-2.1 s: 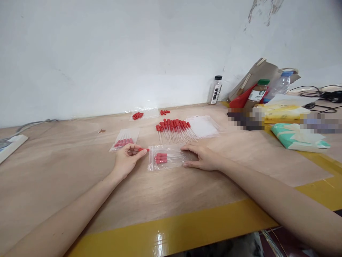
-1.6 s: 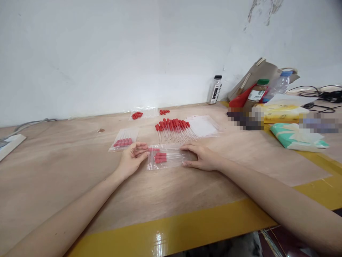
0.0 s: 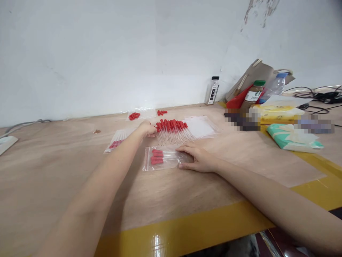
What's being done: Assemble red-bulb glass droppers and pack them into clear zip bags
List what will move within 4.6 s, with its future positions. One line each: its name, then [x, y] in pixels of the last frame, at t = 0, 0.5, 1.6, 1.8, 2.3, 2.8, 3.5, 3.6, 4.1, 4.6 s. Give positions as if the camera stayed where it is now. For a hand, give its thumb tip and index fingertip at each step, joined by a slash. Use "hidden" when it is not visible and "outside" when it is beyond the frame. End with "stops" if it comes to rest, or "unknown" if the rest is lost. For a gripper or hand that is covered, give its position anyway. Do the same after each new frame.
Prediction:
clear zip bag: [164, 158] [163, 159] [164, 159] [165, 159] [165, 159] [164, 158] [162, 158] [162, 158] [159, 158] [155, 162]
red-bulb glass dropper: [157, 132] [126, 149] [144, 166] [147, 166] [156, 164] [161, 163] hidden hidden hidden hidden
left hand: [161, 129]/[156, 125] [125, 143]/[118, 136] [139, 170]/[138, 165] [138, 169]/[139, 162] [145, 165]/[144, 163] [151, 168]/[146, 164] [144, 160]/[140, 164] [144, 160]/[139, 164] [140, 156]/[133, 160] [143, 167]/[147, 158]
right hand: [181, 168]/[175, 152] [181, 168]/[175, 153] [181, 168]/[176, 153] [181, 167]/[176, 153] [181, 167]/[176, 153] [178, 169]/[173, 155] [179, 167]/[174, 154] [179, 167]/[174, 154] [179, 167]/[173, 160] [179, 171]/[171, 163]

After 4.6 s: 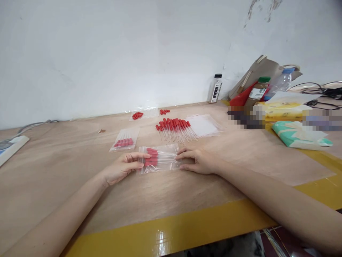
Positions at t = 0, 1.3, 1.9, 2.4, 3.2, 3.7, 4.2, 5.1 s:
clear zip bag: [159, 158] [125, 138] [122, 138] stops
clear zip bag: [203, 125] [201, 126] [168, 169] [171, 166] [174, 161] [174, 161] [174, 163] [173, 160]
red-bulb glass dropper: hidden [149, 133] [151, 131] [147, 127] [140, 152] [144, 154] [157, 162] [164, 157]
left hand: [147, 165]/[150, 156] [132, 148]/[128, 148] [157, 133]/[152, 129] [152, 125]/[151, 123] [140, 150]/[140, 148] [146, 154]/[140, 147] [153, 163]/[150, 153] [157, 155]/[160, 153]
right hand: [182, 168]/[175, 161] [207, 128]/[210, 131] [182, 176]/[185, 168] [175, 171]/[172, 158] [178, 161]/[174, 158] [178, 161]/[175, 158] [183, 173]/[177, 156] [179, 174]/[170, 152]

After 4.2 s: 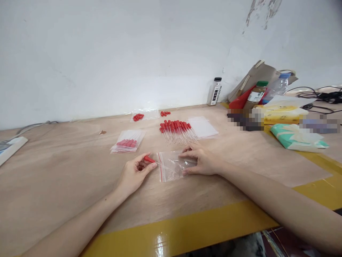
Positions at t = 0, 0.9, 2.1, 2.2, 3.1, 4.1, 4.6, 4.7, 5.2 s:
red-bulb glass dropper: [159, 163] [166, 158] [170, 162] stops
red-bulb glass dropper: hidden hidden hidden hidden hidden [136, 142] [135, 152] [135, 152] [158, 158]
left hand: [155, 165]/[152, 155] [159, 156]/[162, 154] [161, 160]/[164, 161] [161, 160]/[165, 161] [160, 135]/[157, 133] [129, 136]/[129, 132] [126, 148]/[125, 144] [127, 148]/[125, 144] [150, 162]/[151, 156]
right hand: [185, 175]/[178, 158] [181, 176]/[172, 154] [185, 173]/[177, 152] [185, 173]/[177, 153] [186, 172]/[179, 158] stops

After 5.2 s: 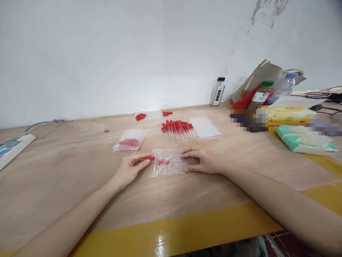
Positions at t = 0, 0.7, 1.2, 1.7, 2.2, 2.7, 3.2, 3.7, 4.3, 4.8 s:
red-bulb glass dropper: [159, 158] [171, 157] stops
red-bulb glass dropper: hidden hidden hidden [164, 130] [144, 130] [135, 150] [148, 151] [165, 155] [167, 155] [171, 155]
left hand: [151, 161]/[152, 155] [157, 164]/[160, 161] [155, 145]/[154, 146] [168, 125]/[164, 127] [140, 119]/[139, 119] [130, 143]/[125, 140] [144, 149]/[139, 149] [153, 159]/[154, 153] [155, 163]/[158, 157] [153, 164]/[157, 158]

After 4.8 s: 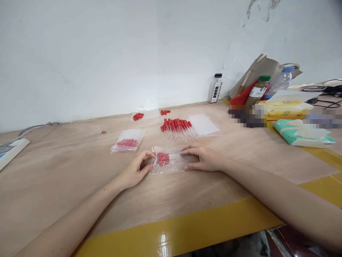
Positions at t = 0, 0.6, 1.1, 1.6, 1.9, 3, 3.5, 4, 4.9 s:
red-bulb glass dropper: hidden hidden [163, 134] [158, 130] [142, 137] [143, 159] [158, 163] [164, 162] [167, 164]
left hand: [152, 164]/[156, 158] [156, 147]/[156, 149] [158, 131]/[155, 130] [160, 123]/[159, 120] [143, 133]/[140, 122] [139, 161]/[134, 158] [148, 166]/[149, 163] [154, 166]/[156, 162] [153, 163]/[152, 164]

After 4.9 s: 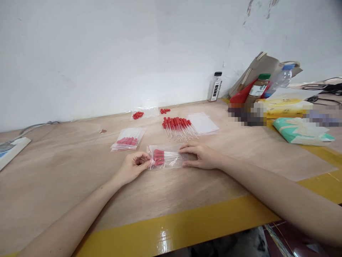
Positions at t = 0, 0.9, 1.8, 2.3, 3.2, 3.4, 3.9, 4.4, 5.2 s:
red-bulb glass dropper: hidden hidden [164, 126] [128, 153] [151, 165] [154, 163] [157, 162] [158, 162] [163, 164]
left hand: [153, 161]/[151, 162] [149, 151]/[148, 151] [158, 110]/[157, 110] [116, 142]/[113, 142] [139, 168]/[139, 162] [142, 164]/[143, 159] [147, 165]/[147, 162] [147, 162]/[147, 160] [154, 167]/[151, 169]

